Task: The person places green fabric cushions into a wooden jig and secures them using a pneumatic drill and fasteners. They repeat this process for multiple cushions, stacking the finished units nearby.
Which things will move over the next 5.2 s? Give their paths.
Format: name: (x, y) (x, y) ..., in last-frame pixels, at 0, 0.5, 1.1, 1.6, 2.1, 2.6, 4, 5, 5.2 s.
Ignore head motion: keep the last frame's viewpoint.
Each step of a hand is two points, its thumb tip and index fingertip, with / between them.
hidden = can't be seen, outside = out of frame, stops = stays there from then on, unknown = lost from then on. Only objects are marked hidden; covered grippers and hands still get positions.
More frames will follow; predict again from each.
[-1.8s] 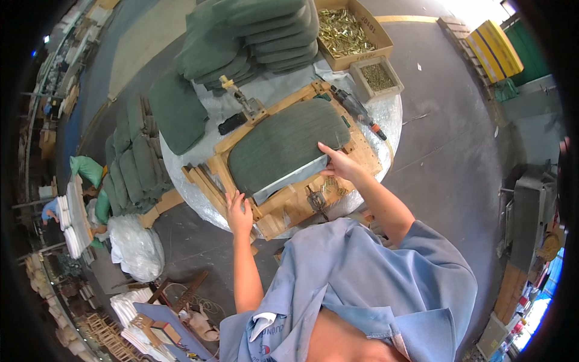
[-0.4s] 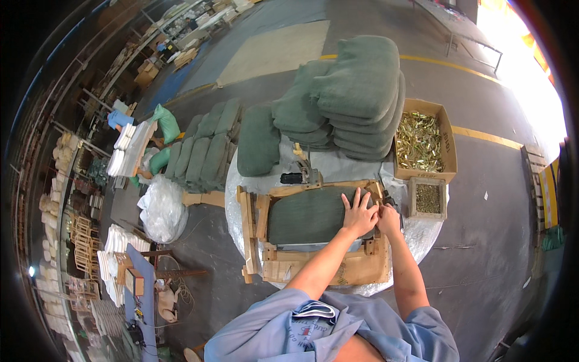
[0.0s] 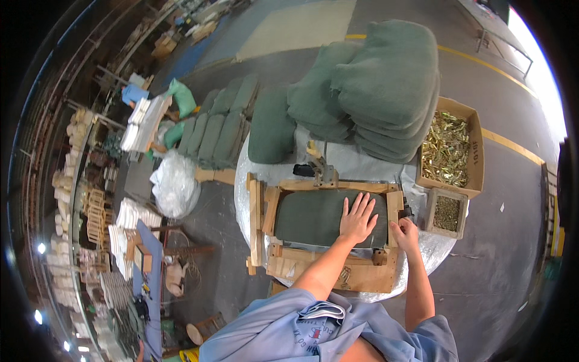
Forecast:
wooden jig flap with green hinges: (394, 215) (394, 215) (393, 219) (396, 210) (390, 210) (384, 219) (383, 227) hidden hidden
left hand: (375, 216)/(373, 199) (377, 215)/(375, 199) (378, 217)/(373, 199) (382, 214)/(381, 200) (379, 221)/(380, 203) (286, 216)/(269, 207) (307, 191)/(301, 180) (305, 188)/(301, 184) (306, 190)/(301, 185)
right hand: (392, 224)/(401, 231) (393, 227)/(397, 231) (384, 249)/(397, 247) (391, 214)/(398, 220) (385, 219)/(391, 224) (365, 193)/(370, 183) (364, 195)/(372, 184) (365, 185)/(371, 187) (366, 188)/(372, 189)

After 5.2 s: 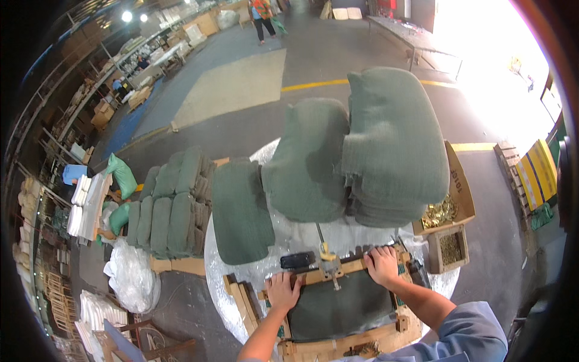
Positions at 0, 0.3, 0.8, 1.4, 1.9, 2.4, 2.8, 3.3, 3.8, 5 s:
left hand: (300, 279)/(291, 275) (299, 275)/(291, 270) (298, 297)/(283, 283) (298, 299)/(284, 285) (303, 293)/(288, 279) (327, 341)/(327, 325) (324, 337)/(323, 326) (317, 348)/(315, 336) (323, 339)/(322, 327) (324, 339)/(326, 320)
right hand: (366, 257)/(372, 256) (367, 253)/(372, 252) (387, 263)/(398, 248) (385, 267)/(391, 252) (365, 332)/(380, 318) (347, 361)/(362, 349) (349, 357)/(362, 346) (345, 359)/(358, 349) (348, 359)/(360, 348) (351, 359)/outside

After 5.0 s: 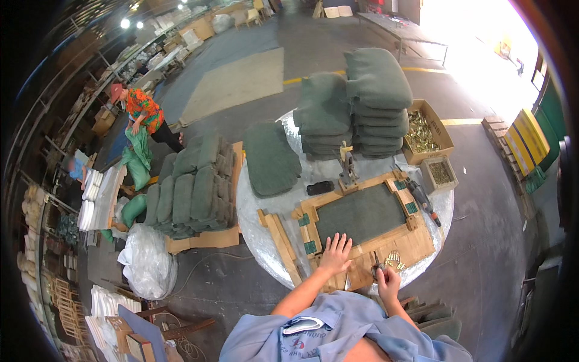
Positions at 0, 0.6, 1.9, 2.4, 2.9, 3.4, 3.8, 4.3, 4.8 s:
left hand: (350, 262)/(350, 240) (351, 261)/(351, 239) (351, 262)/(350, 241) (351, 263)/(351, 241) (354, 263)/(353, 240) (355, 260)/(353, 238) (352, 261)/(350, 239) (353, 260)/(352, 237) (305, 217)/(290, 221)
right hand: (379, 270)/(383, 279) (377, 254)/(381, 264) (377, 264)/(382, 271) (377, 262)/(383, 271) (377, 260)/(383, 270) (378, 256)/(386, 266) (367, 244)/(374, 252) (375, 241)/(377, 250) (410, 195)/(413, 196)

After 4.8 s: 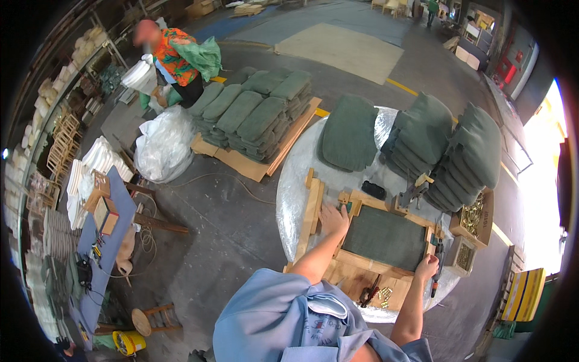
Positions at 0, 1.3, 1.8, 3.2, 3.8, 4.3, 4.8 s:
left hand: (344, 207)/(329, 200) (345, 212)/(333, 213) (343, 211)/(332, 214) (340, 213)/(328, 213) (339, 207)/(325, 202) (369, 199)/(363, 196) (370, 199)/(363, 201)
right hand: (431, 254)/(431, 257) (436, 247)/(432, 256) (432, 246)/(430, 255) (411, 220)/(413, 220) stops

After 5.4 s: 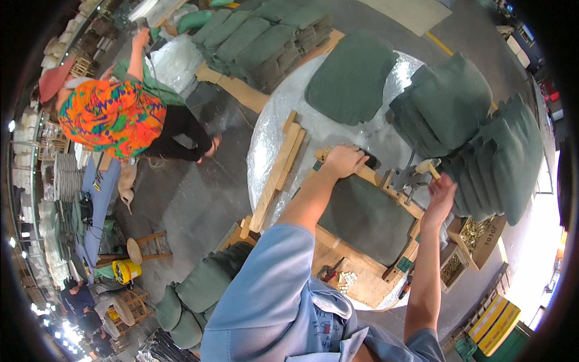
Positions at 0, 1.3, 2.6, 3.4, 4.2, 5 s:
long wooden bar with holes: (276, 175) (268, 174) (375, 206) (375, 197) (377, 199) (380, 195)
metal toggle clamp with yellow handle: (414, 176) (405, 178) (402, 184) (401, 178) (415, 182) (417, 177)
left hand: (366, 159)/(357, 159) (285, 167)/(274, 158) (390, 204)/(373, 195) (379, 195)/(376, 187) (374, 197)/(374, 192) (377, 195)/(377, 194)
right hand: (455, 186)/(441, 176) (426, 138)/(429, 147) (431, 134)/(433, 153) (428, 129)/(432, 149) (421, 116)/(427, 126) (438, 138)/(436, 137)

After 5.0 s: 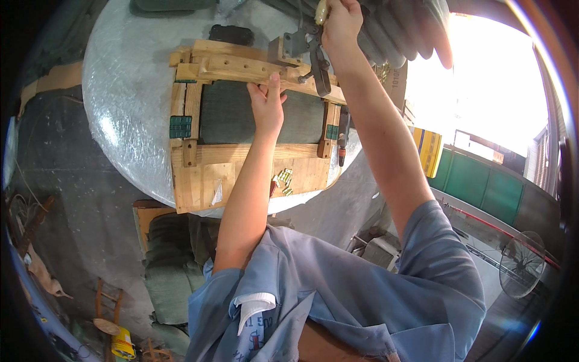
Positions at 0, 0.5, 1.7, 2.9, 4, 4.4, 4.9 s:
left hand: (274, 73)/(267, 74) (275, 72)/(266, 75) (271, 75)/(261, 81) (152, 87)/(140, 95) (278, 183)/(275, 179) (268, 177)/(267, 172) (272, 173)/(272, 168)
right hand: outside outside/(302, 6) outside/(293, 7) (329, 111)/(329, 112) (284, 175)/(288, 163) (278, 168)/(274, 164) (278, 167)/(277, 162)

